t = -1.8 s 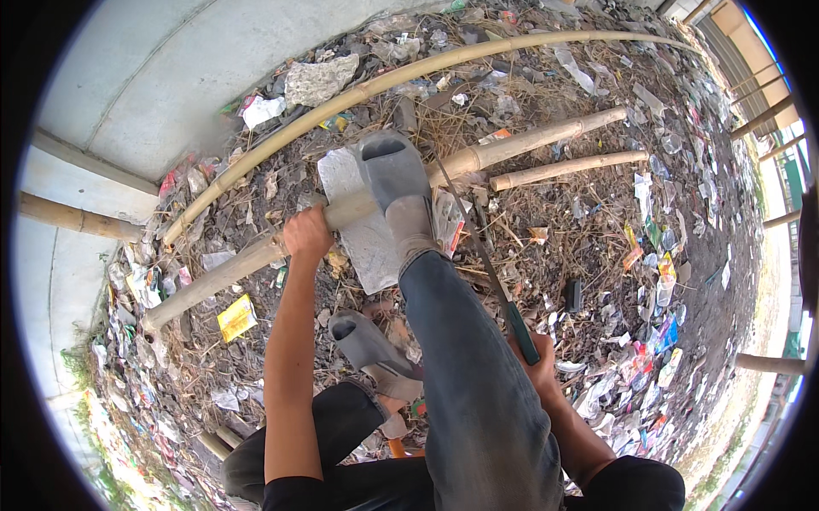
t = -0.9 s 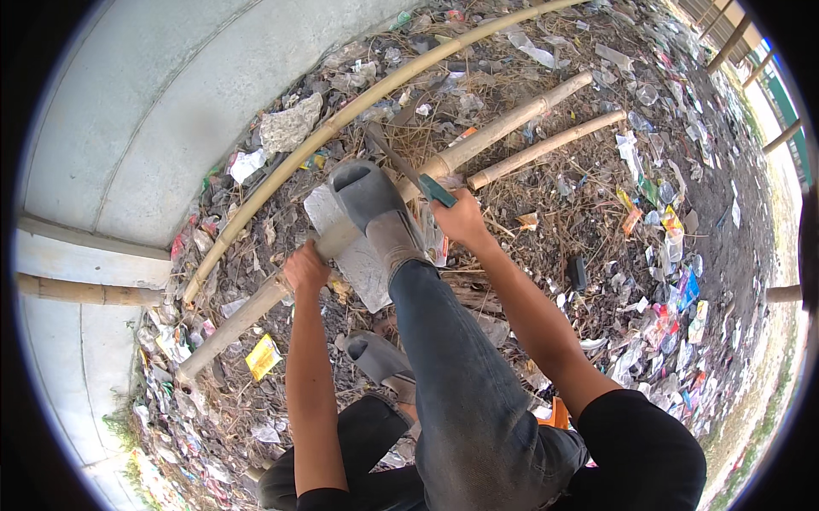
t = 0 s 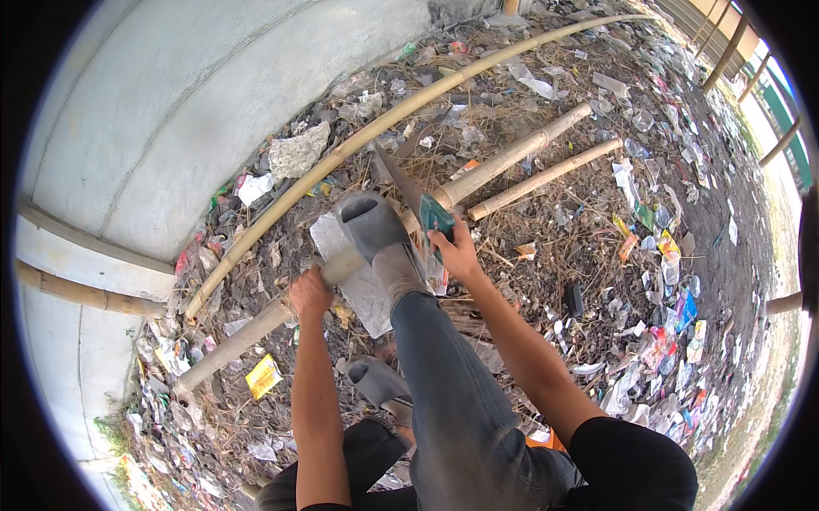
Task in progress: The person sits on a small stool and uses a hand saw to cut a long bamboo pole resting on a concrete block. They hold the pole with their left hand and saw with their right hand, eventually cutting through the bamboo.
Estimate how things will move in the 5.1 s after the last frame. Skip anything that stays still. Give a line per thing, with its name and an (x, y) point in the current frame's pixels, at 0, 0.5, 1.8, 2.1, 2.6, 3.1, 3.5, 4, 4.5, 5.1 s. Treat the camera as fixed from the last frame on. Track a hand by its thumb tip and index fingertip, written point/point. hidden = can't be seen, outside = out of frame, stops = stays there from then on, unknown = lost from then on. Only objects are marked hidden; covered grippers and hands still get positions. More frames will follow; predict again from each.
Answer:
hand saw with green handle: (415, 198) (473, 250) (471, 263) (462, 267) (475, 290) (492, 309) (453, 210) (492, 298) (474, 278) (486, 296)
long thick pale bamboo pole: (380, 236) (384, 236) (384, 235) (382, 238) (375, 245) (372, 249) (369, 238) (365, 251) (368, 251) (372, 250)
right hand: (433, 232)/(439, 229) (498, 295)/(503, 296) (475, 320)/(485, 327) (471, 324)/(491, 329) (498, 341)/(512, 349) (521, 375)/(532, 378) (472, 256)/(480, 250) (525, 370)/(542, 369) (510, 345)/(523, 344) (516, 366)/(527, 364)

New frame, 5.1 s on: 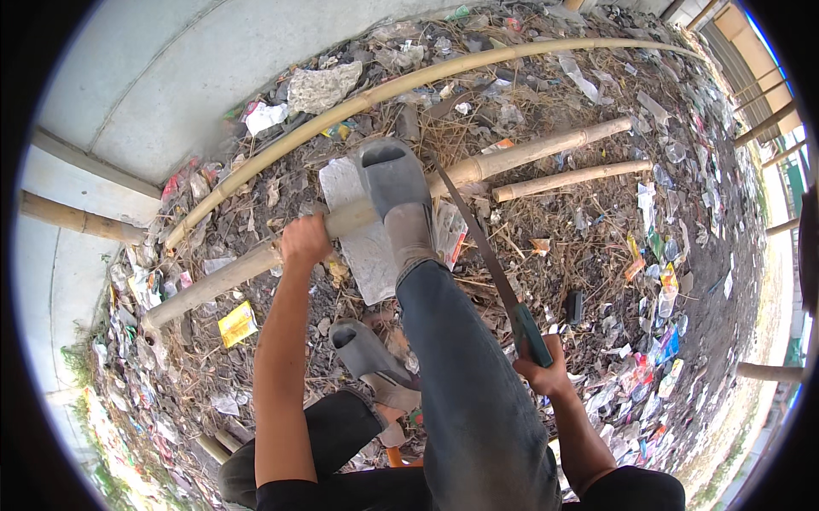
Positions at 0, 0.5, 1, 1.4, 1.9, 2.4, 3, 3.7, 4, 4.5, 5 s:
hand saw with green handle: (502, 284) (463, 221) (454, 187) (461, 178) (465, 198) (473, 203) (447, 164) (433, 175) (514, 288) (506, 309) (498, 317)
long thick pale bamboo pole: (381, 206) (385, 207) (390, 199) (398, 194) (401, 193) (396, 197) (391, 198) (385, 196) (393, 197) stops
left hand: (320, 239)/(319, 227) (319, 231)/(317, 218) (321, 234)/(323, 215) (326, 228)/(327, 208) (326, 232)/(326, 213) (328, 235)/(327, 217) (322, 231)/(323, 218) (316, 230)/(315, 220) stops
right hand: (517, 365)/(529, 365) (468, 280)/(479, 282) (466, 254)/(476, 245) (476, 244)/(483, 241) (475, 265)/(485, 262) (493, 273)/(502, 264) (453, 220)/(463, 213) (435, 223)/(442, 224) (487, 354)/(496, 365) (498, 366)/(508, 373) (502, 384)/(513, 389)

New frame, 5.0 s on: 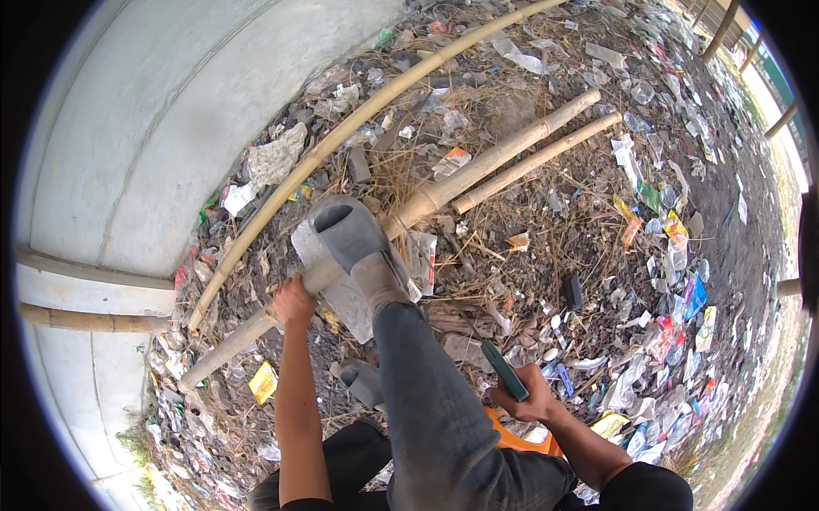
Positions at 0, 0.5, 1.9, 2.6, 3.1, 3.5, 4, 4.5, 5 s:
hand saw with green handle: (473, 332) (456, 352) (461, 291) (452, 281) (382, 197) (399, 211) (526, 315) (556, 287) (666, 290)
long thick pale bamboo pole: (371, 238) (362, 242) (353, 246) (351, 251) (352, 246) (351, 250) (353, 241) (336, 250) (336, 250)
left hand: (306, 294)/(300, 282) (303, 293)/(300, 279) (310, 292)/(306, 270) (312, 292)/(309, 276) (313, 293)/(308, 277) (314, 295)/(310, 279) (310, 286)/(289, 260) (333, 353)/(315, 346) (316, 497)/(301, 488)
right hand: (489, 395)/(504, 398) (492, 411)/(507, 413) (490, 366)/(493, 364) (484, 333)/(496, 346) (397, 221)/(409, 229) (422, 251)/(429, 254) (543, 379)/(548, 386) (577, 384)/(576, 384) (648, 348)/(638, 361)

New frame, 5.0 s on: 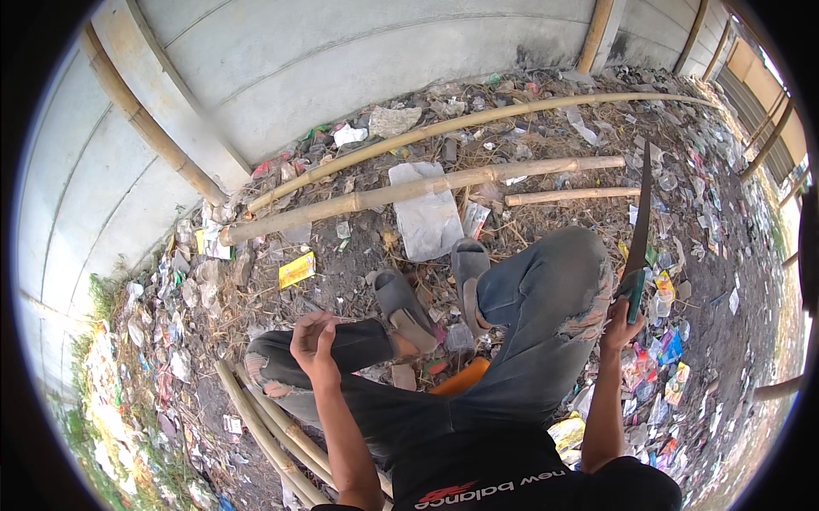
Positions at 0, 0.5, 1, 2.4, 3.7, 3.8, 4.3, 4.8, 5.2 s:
hand saw with green handle: (637, 249) (603, 235) (548, 202) (503, 205) (494, 215) (485, 197) (495, 212) (484, 196) (486, 198)
long thick pale bamboo pole: (417, 189) (417, 189) (417, 189) (431, 196) (432, 197) (435, 195) (430, 196) (430, 199) (436, 202)
left hand: (330, 325)/(321, 313) (283, 407)/(284, 404) (390, 450)/(388, 453) (365, 223)/(366, 209) (382, 221)/(371, 210) (385, 221)/(375, 210) (384, 222)/(372, 212) (451, 203)/(444, 185) (448, 182)/(444, 190)
right hand: (625, 296)/(617, 308) (597, 279)/(594, 290) (549, 245)/(548, 256) (511, 246)/(510, 254) (507, 248)/(511, 255) (498, 230)/(501, 238) (509, 247)/(515, 255) (499, 230)/(502, 238) (497, 231)/(502, 238)

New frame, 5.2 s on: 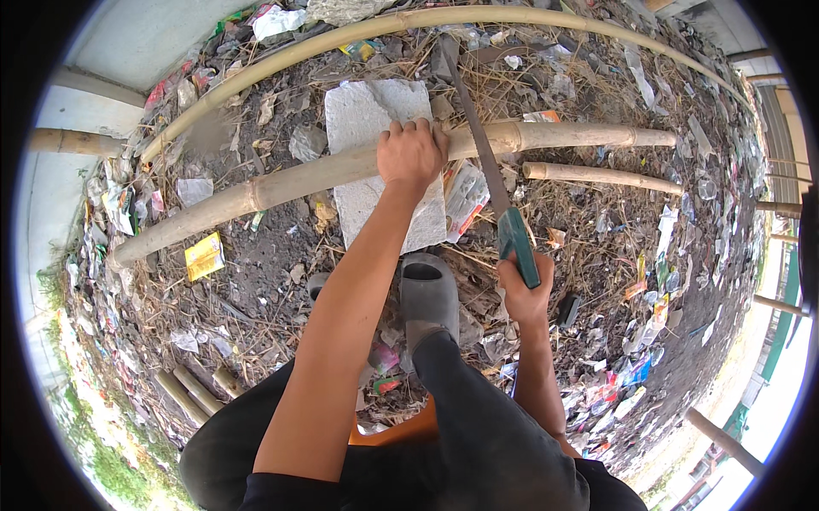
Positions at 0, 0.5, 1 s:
hand saw with green handle: (496, 189) (510, 219) (519, 265)
right hand: (503, 261)/(508, 275) (527, 301)/(528, 314) (523, 351)/(524, 361)

